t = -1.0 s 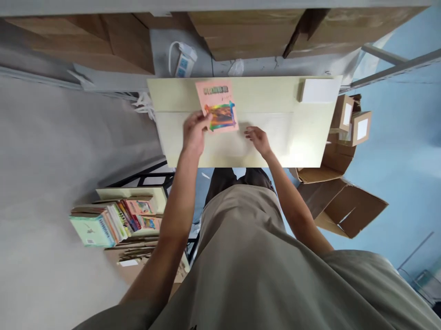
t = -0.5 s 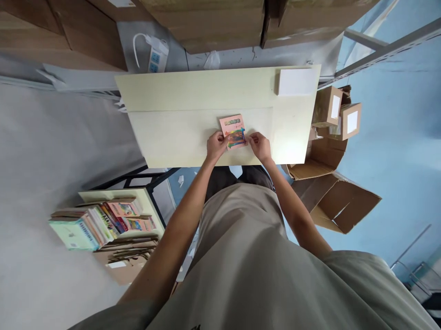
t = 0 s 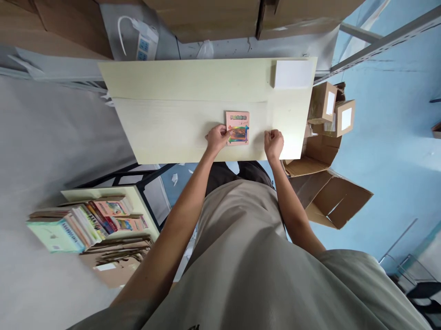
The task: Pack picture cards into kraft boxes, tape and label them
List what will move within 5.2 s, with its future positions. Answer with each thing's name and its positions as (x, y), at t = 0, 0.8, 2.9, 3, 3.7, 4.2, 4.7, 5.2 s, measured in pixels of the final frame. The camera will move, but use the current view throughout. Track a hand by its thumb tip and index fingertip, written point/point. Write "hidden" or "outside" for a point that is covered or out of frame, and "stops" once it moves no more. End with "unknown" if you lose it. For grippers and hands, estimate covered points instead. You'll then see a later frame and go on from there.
pink picture card pack: (237, 127) (239, 122) (218, 125) stops
translucent white foam wrap: (220, 126) (237, 125) (214, 126) stops
yellow and black utility knife: hidden hidden hidden hidden outside outside outside (202, 86)
left hand: (231, 132)/(230, 132) (231, 129)/(231, 132) (213, 140)/(212, 140) (211, 142)/(207, 140) (202, 137)/(206, 125) outside outside (201, 133)/(202, 114)
right hand: (266, 131)/(268, 135) (239, 130)/(239, 131) (205, 107)/(209, 104) (205, 108)/(207, 102) (215, 138)/(209, 122) outside outside (203, 98)/(207, 78)

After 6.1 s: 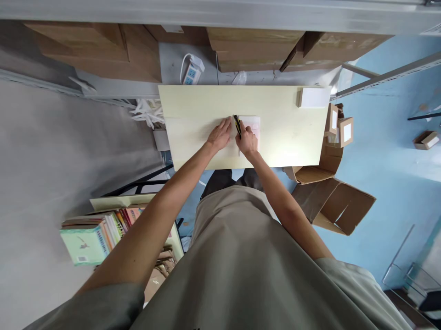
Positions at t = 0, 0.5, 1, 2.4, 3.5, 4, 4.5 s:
pink picture card pack: (252, 134) (252, 134) (252, 134) (252, 134) (249, 136) (255, 133) (291, 113)
translucent white foam wrap: (251, 131) (251, 131) (251, 131) (251, 131) (248, 135) (254, 133) (286, 119)
yellow and black utility knife: (238, 127) (236, 127) (236, 133) (255, 124) outside stops
left hand: (233, 138)/(235, 122) (233, 136)/(235, 121) (232, 135)/(234, 121) (236, 137)/(237, 116) (244, 151)/(243, 141) (254, 153)/(254, 144) (280, 122)/(272, 117)
right hand: (239, 134)/(239, 119) (236, 136)/(236, 121) (237, 142)/(235, 128) (251, 139)/(257, 115) (255, 133)/(258, 127) (260, 137)/(260, 136) (314, 123)/(297, 112)

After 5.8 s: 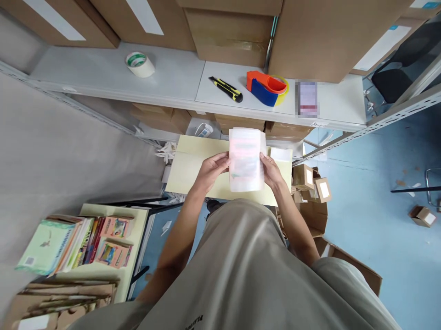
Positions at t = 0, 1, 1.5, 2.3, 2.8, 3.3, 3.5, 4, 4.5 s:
pink picture card pack: (245, 159) (219, 166) (186, 165) (185, 151) stops
translucent white foam wrap: (246, 160) (219, 168) (185, 165) (183, 152) (187, 153) stops
kraft box with white labels: (45, 322) (45, 322) (45, 322) (45, 322) (45, 322) (45, 322) (45, 322) outside outside
left hand: (231, 159)/(234, 155) (219, 167)/(218, 166) (182, 163)/(184, 165) (164, 166)/(168, 163) (121, 231)/(119, 221) (87, 317)/(83, 308) outside outside outside
right hand: (260, 153)/(253, 158) (223, 163)/(224, 162) (186, 166)/(194, 166) (177, 159)/(186, 157) (129, 214)/(143, 207) (100, 292)/(111, 283) (96, 315)/(97, 314) outside outside

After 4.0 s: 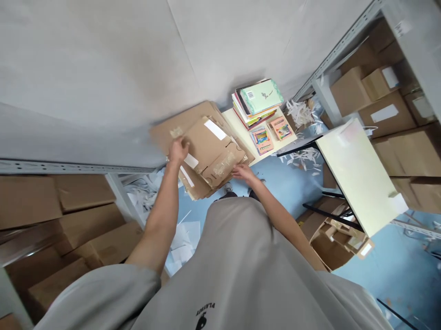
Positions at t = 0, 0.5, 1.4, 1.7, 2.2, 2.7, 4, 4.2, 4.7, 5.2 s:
kraft box with white labels: (210, 151) (212, 154) (370, 164) (385, 174) (386, 171) (388, 168) (395, 174) stops
left hand: (189, 143)/(186, 135) (189, 140)/(185, 147) (359, 149)/(342, 142) (371, 158)/(360, 153) (371, 157)/(372, 155) unknown
right hand: (233, 166)/(234, 168) (236, 159)/(238, 164) (385, 190)/(373, 189) (395, 197)/(385, 197) (397, 184)/(387, 182) (402, 186)/(382, 180) (404, 187)/(396, 185) (405, 187)/(397, 184) (412, 187)/(394, 185) (411, 187)/(392, 184)

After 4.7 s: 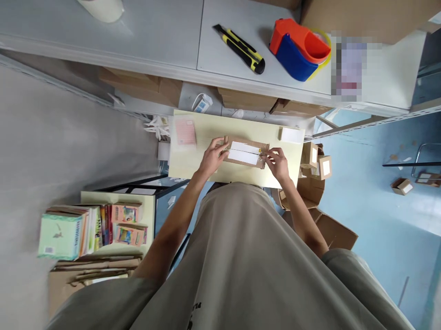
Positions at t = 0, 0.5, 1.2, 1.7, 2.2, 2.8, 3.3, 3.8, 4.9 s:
orange and blue tape dispenser: (300, 50) (300, 50) (300, 50) (300, 50) (300, 50) (297, 58) (254, 143) hidden (242, 148)
left hand: (228, 152)/(230, 144) (228, 152)/(229, 144) (231, 147)/(231, 145) (233, 149)/(234, 145) (248, 121)/(247, 113) (273, 108)/(271, 101) (248, 162)/(244, 159) (211, 148)/(222, 147) (227, 140)/(225, 147)
right hand: (264, 156)/(261, 153) (262, 157)/(259, 152) (263, 152)/(261, 152) (268, 152)/(266, 150) (290, 116)/(296, 99) (284, 73)/(295, 72) (245, 156)/(251, 149) unknown

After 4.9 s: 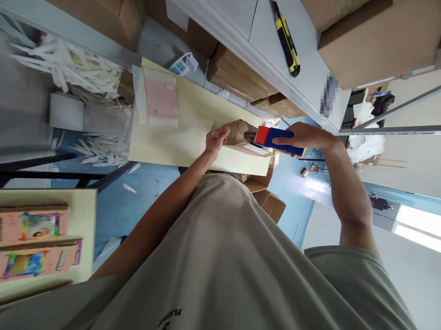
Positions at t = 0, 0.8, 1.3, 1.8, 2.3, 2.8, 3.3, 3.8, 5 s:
kraft box with white labels: (241, 138) (242, 138) (242, 139) (244, 139) (245, 144) (247, 147) (249, 149) (251, 150) (245, 150)
orange and blue tape dispenser: (277, 140) (271, 139) (273, 140) (269, 140) (268, 144) (276, 150) (267, 152) (266, 153) (279, 163)
right hand: (267, 144)/(285, 148) (260, 141)/(275, 144) (263, 140)/(279, 148) (258, 141)/(274, 151) (258, 145)/(275, 153) (266, 154)/(279, 157) (261, 155)/(268, 153) (263, 157)/(263, 151) (275, 165)/(279, 166)

